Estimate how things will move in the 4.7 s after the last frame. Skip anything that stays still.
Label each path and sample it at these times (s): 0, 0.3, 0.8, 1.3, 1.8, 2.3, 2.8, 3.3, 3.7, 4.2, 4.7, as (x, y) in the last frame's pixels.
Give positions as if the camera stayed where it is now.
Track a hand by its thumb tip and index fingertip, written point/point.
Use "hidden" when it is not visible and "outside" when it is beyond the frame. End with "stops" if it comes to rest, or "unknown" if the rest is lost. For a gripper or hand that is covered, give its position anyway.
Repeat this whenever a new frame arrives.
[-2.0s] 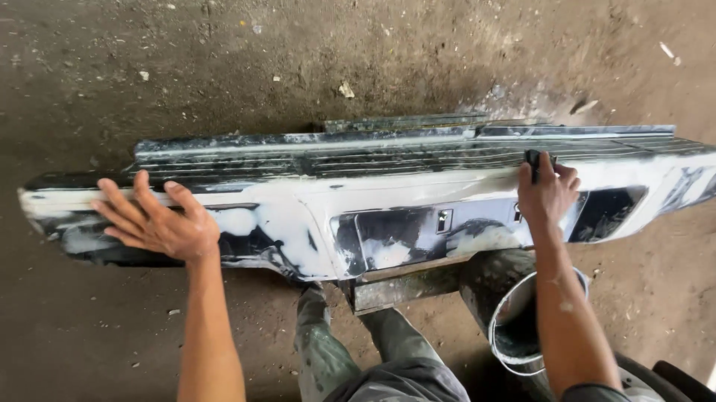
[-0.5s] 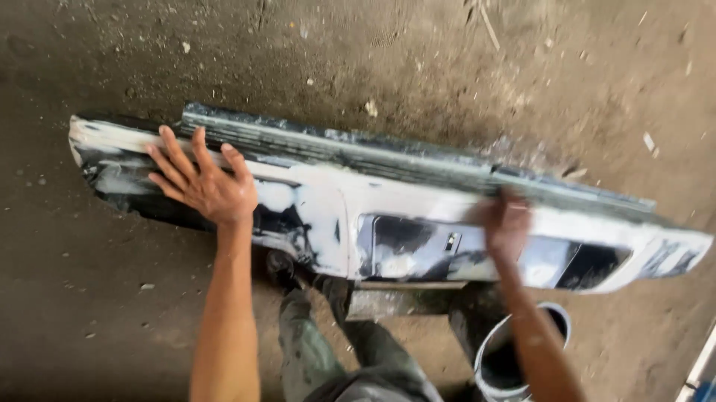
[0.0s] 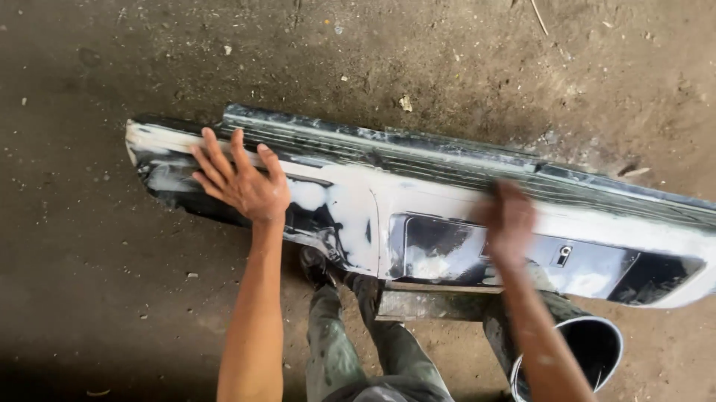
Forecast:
black sanding block: (503, 192) (357, 159) (419, 171) (452, 205) (514, 224) (500, 223) (535, 219) (566, 219) (355, 221) (356, 259) (364, 205)
left hand: (261, 145)/(240, 129) (254, 147)/(233, 130) (248, 146)/(227, 129) (252, 155)/(232, 138) (251, 156)/(232, 139) (254, 153)/(236, 136) (262, 149)/(241, 132) (258, 148)/(238, 130) (250, 150)/(228, 132) (255, 152)/(234, 132) (254, 159)/(235, 141)
right hand: (489, 201)/(488, 186) (367, 185)/(381, 155) (416, 179)/(424, 161) (444, 207)/(462, 190) (502, 219)/(518, 209) (488, 219)/(505, 213) (519, 208)/(532, 208) (538, 205)/(553, 205) (335, 216)/(348, 194) (343, 249)/(360, 237) (344, 207)/(369, 195)

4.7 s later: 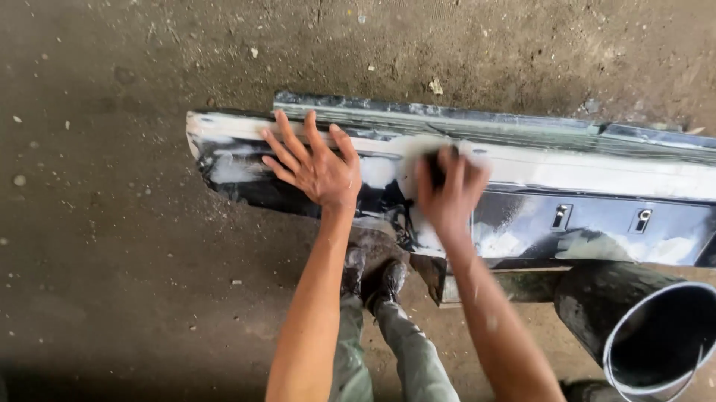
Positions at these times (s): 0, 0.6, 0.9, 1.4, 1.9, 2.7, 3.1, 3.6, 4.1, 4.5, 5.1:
black sanding block: (440, 165) (488, 145) (523, 176) (577, 224) (626, 267) (408, 150) (400, 122) (395, 109) (433, 165) (441, 179) (427, 126)
black car bumper with white filler patches: (582, 188) (587, 199) (595, 192) (558, 180) (568, 182) (592, 193) (606, 184) (584, 187) (562, 205) (557, 205) (565, 196)
left hand: (331, 124)/(309, 109) (339, 135)/(319, 117) (356, 135)/(312, 111) (546, 200)/(523, 159) (529, 206)/(519, 163) (288, 122)/(267, 107) (294, 112)/(275, 99) (315, 115)/(299, 114) (303, 121)/(292, 122) (301, 120)/(292, 119) (306, 116)/(295, 114)
right hand: (418, 171)/(446, 153) (480, 153)/(498, 135) (666, 334)/(681, 324) (597, 301)/(610, 292) (600, 286)/(618, 262) (406, 161)/(416, 138) (410, 129)/(424, 120) (386, 119)/(401, 98) (404, 154)/(418, 131) (411, 165)/(427, 145) (405, 127)/(424, 108)

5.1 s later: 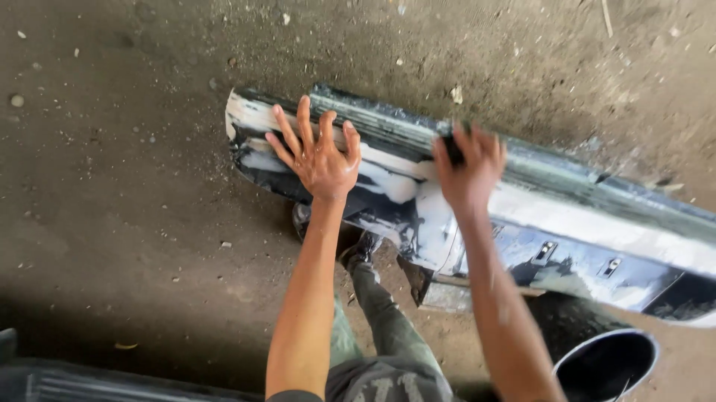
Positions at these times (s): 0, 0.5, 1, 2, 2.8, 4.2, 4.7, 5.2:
black sanding block: (455, 147) (451, 192) (454, 117) (425, 169) (454, 193) (452, 146) (465, 158) (450, 131)
black car bumper with white filler patches: (565, 231) (576, 225) (582, 225) (580, 227) (576, 224) (583, 225) (584, 220) (583, 219)
left hand: (344, 120)/(332, 114) (345, 115)/(333, 110) (348, 119)/(336, 112) (365, 135)/(342, 113) (464, 196)/(463, 177) (477, 147)/(457, 131) (483, 154)/(462, 143) (474, 138)/(454, 125)
right hand: (434, 144)/(456, 129) (430, 174)/(451, 158) (439, 123)/(459, 109) (412, 163)/(439, 148) (566, 170)/(561, 177) stops

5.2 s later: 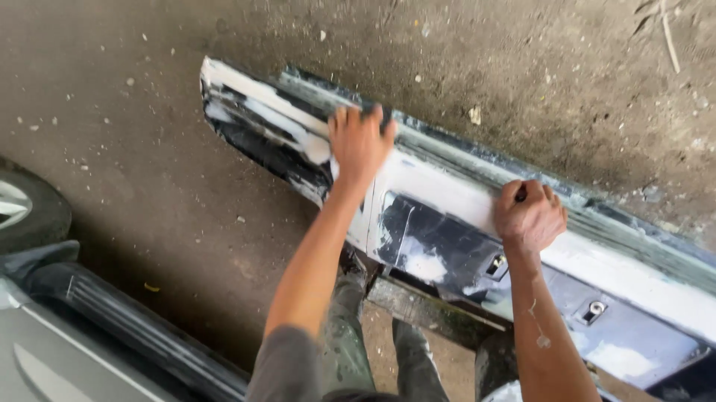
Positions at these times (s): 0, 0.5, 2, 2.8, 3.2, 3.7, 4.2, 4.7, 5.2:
black sanding block: (373, 117) (374, 128) (378, 136) (362, 119) (383, 137) (362, 114) (394, 135) (452, 168) (437, 175)
left hand: (397, 128)/(380, 114) (394, 133)/(375, 123) (399, 142)/(382, 130) (387, 134)/(370, 120) (398, 139)/(381, 127) (392, 130)/(375, 120) (415, 137)/(395, 133) (453, 169)/(448, 161) (440, 165)/(433, 154)

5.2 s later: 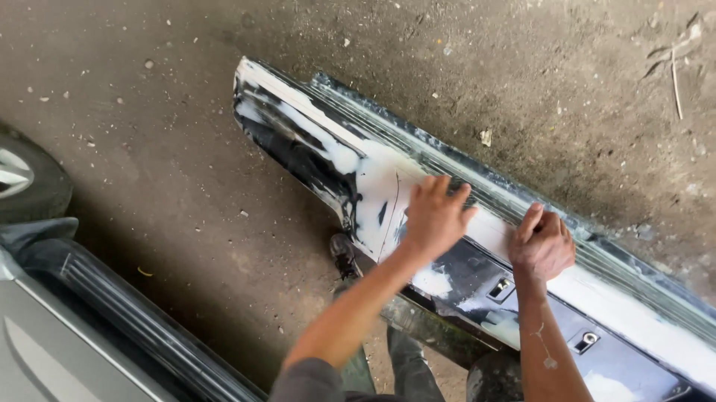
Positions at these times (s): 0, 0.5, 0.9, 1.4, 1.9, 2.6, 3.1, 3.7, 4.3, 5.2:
black sanding block: (450, 192) (390, 129) (402, 132) (403, 169) (396, 125) (404, 148) (403, 149) (410, 173) (415, 166) (408, 150)
left hand: (453, 182)/(447, 171) (412, 150)/(398, 137) (421, 151)/(405, 140) (426, 174)/(414, 154) (418, 147)/(401, 142) (423, 157)/(410, 140) (422, 160)/(408, 147) (430, 177)/(418, 159) (434, 168)/(423, 152) (431, 163)/(424, 166)
right hand: (541, 199)/(534, 226) (537, 207)/(532, 230) (539, 217)/(534, 228) (537, 213)/(534, 224) (538, 214)/(535, 223) (537, 220)/(535, 224) (539, 217)/(536, 222) (540, 220)/(537, 226) (543, 221)/(538, 228) (546, 225)/(540, 230)

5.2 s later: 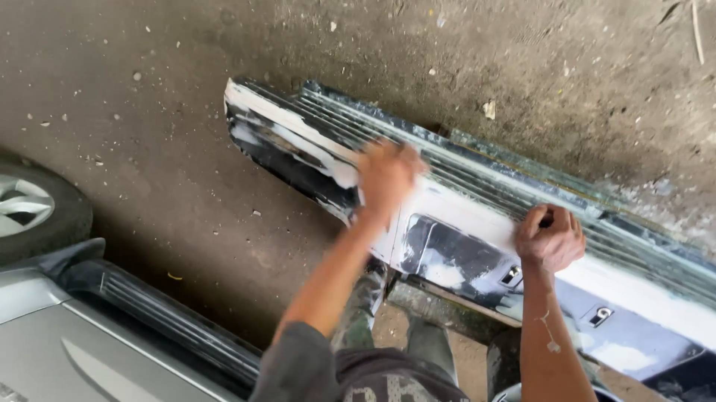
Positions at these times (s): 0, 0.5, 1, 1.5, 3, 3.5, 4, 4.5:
black sanding block: (399, 153) (347, 134) (358, 139) (381, 177) (438, 182) (303, 129) (253, 127) (357, 148)
left hand: (425, 165)/(418, 167) (386, 141)/(376, 146) (385, 146)/(367, 131) (405, 177)/(389, 155) (448, 177)/(438, 169) (338, 143)/(332, 128) (297, 135)/(281, 129) (380, 148)/(354, 127)
right hand: (547, 210)/(541, 214) (548, 208)/(543, 215) (552, 210)/(545, 214) (551, 208)/(544, 215) (556, 204)/(549, 212) (561, 205)/(555, 208) (574, 206)/(568, 211) (570, 203)/(562, 210)

